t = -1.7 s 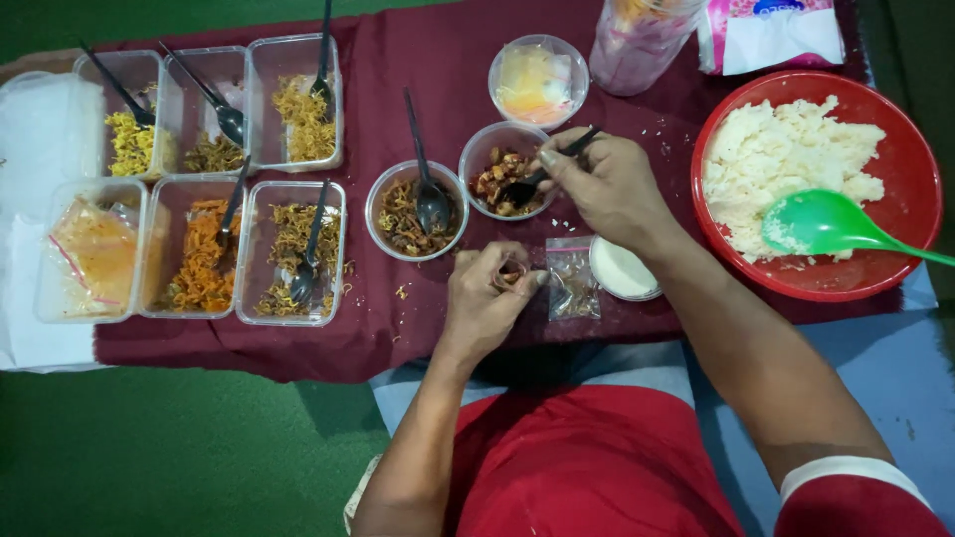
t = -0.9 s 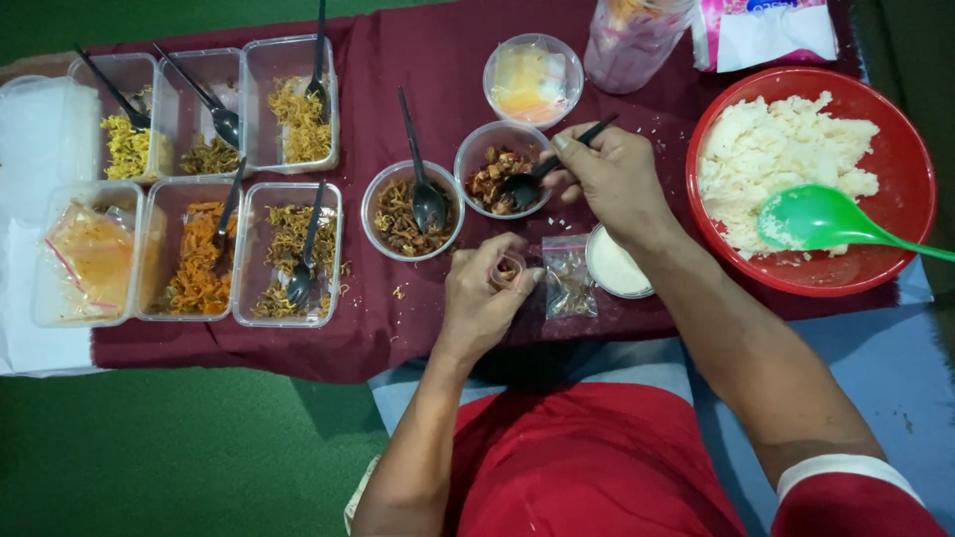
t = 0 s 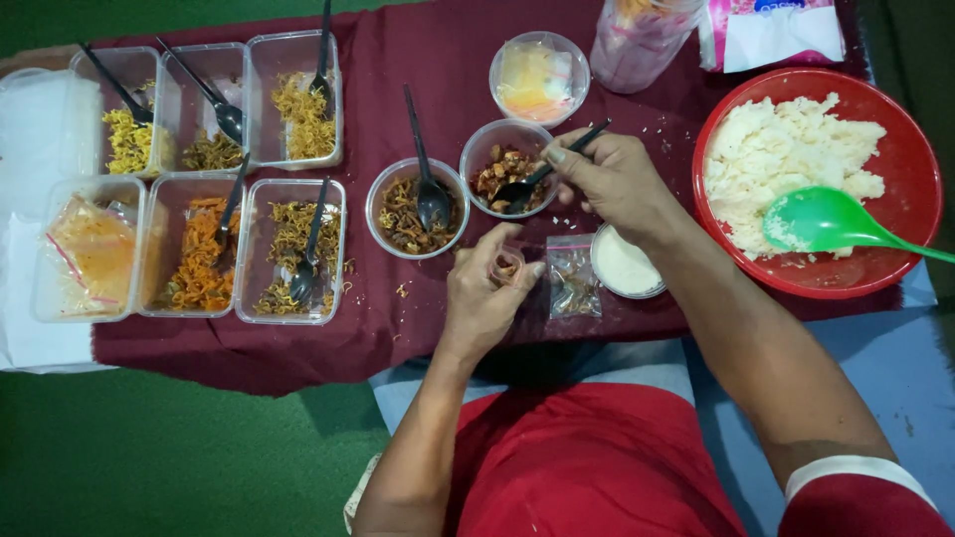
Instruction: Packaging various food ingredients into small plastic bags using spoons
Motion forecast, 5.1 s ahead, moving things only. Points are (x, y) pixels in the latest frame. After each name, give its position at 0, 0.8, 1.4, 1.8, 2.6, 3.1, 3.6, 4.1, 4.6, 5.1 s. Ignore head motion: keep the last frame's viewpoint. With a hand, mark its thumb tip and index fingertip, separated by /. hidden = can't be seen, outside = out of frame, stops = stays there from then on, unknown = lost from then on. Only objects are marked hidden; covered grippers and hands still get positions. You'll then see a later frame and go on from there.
black plastic spoon: (539, 175) (557, 168) (564, 195) (555, 233) (563, 273) (575, 258) (550, 184) stops
left hand: (540, 268)/(514, 229) (545, 272)/(521, 238) (536, 270)/(511, 233) (540, 274)/(517, 231) (530, 278)/(521, 242) (533, 274)/(521, 241) (540, 276)/(524, 247) (544, 276)/(524, 243) (547, 276)/(532, 246) (552, 275)/(536, 246)
right hand: (551, 153)/(546, 157) (575, 134)/(575, 144) (585, 156)/(589, 168) (569, 210)/(565, 214) (555, 267)/(553, 269) (588, 253)/(590, 250) (565, 173)/(564, 154) (630, 166)/(632, 139) (650, 210)/(670, 166) (594, 311)/(590, 297)

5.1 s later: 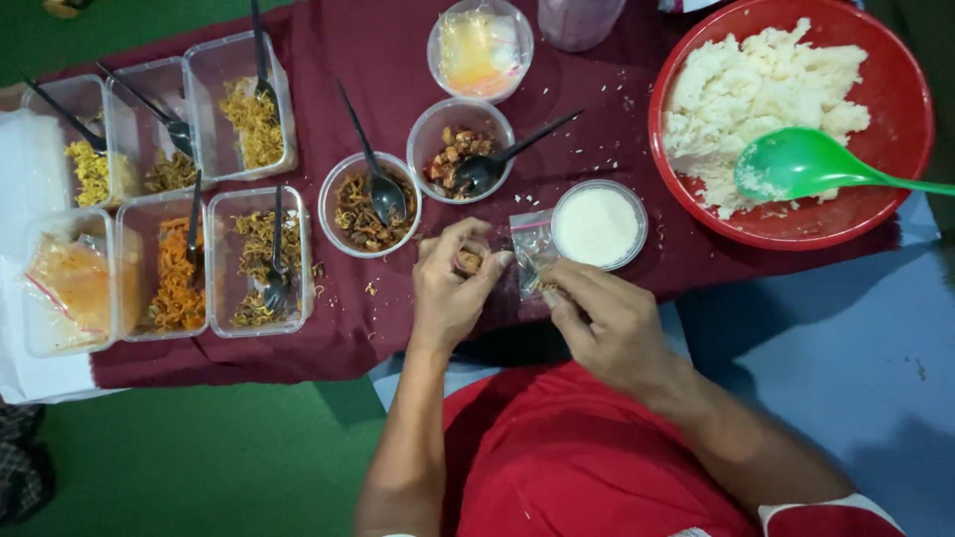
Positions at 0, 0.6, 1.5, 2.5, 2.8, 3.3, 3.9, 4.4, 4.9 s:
small zip bag of reddish-brown chunks: (467, 261) (471, 260) (468, 262) (485, 282) (487, 280) (476, 276) (484, 280) (494, 277) (482, 281)
left hand: (509, 256)/(488, 228) (509, 256)/(488, 229) (495, 267)/(482, 226) (488, 259)/(500, 246) (469, 250)/(484, 242) (449, 243)/(466, 244) (479, 254)/(479, 249) (465, 246)/(476, 252) (449, 241)/(458, 242)
right hand: (544, 291)/(537, 278) (593, 284)/(586, 271) (478, 276)/(477, 270) (513, 259)/(508, 253) (509, 264)/(504, 256) (500, 267)/(501, 236) (511, 257)/(506, 250) (524, 256)/(514, 245) (511, 263)/(501, 230)

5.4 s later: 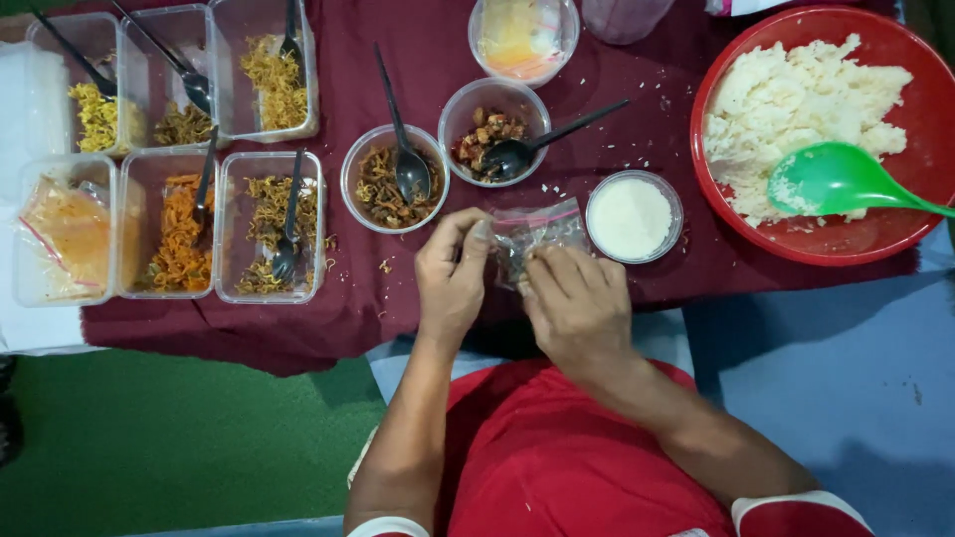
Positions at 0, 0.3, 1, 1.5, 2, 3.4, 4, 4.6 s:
small zip bag of reddish-brown chunks: (515, 248) (518, 243) (526, 244) (526, 244) (526, 244) (523, 303) (527, 244) (522, 231)
small zip bag of brown shreds: (560, 234) (560, 234) (560, 234) (560, 234) (560, 234) (578, 264) (573, 207) (563, 216)
left hand: (483, 224)/(491, 219) (463, 227)/(473, 210) (507, 271)/(505, 271) (579, 325)/(579, 303) (479, 365)/(465, 393) (540, 367)/(502, 315) (525, 293)/(492, 251) (508, 255)/(468, 212)
right hand: (521, 280)/(523, 259) (518, 283)/(520, 257) (553, 306)/(563, 271) (557, 320)/(544, 317) (652, 360)/(648, 372) (591, 343)/(584, 300) (593, 263)/(590, 228) (553, 182)/(556, 164)

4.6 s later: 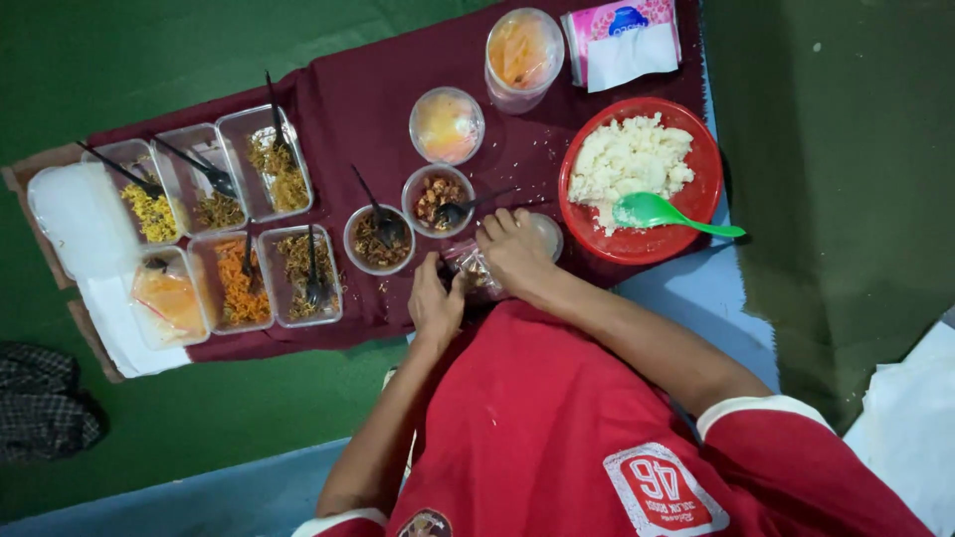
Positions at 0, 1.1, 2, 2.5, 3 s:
small zip bag of reddish-brown chunks: (467, 267) hidden (453, 283) (479, 278) (494, 251)
left hand: (462, 277)/(436, 253) (452, 271)/(451, 265) (478, 283)/(466, 269) (500, 278)/(499, 280) (512, 259)/(519, 245)
right hand: (478, 246)/(479, 234) (473, 287)/(477, 280) (464, 277)/(458, 270) (499, 270)/(493, 251) (564, 259)/(566, 237)

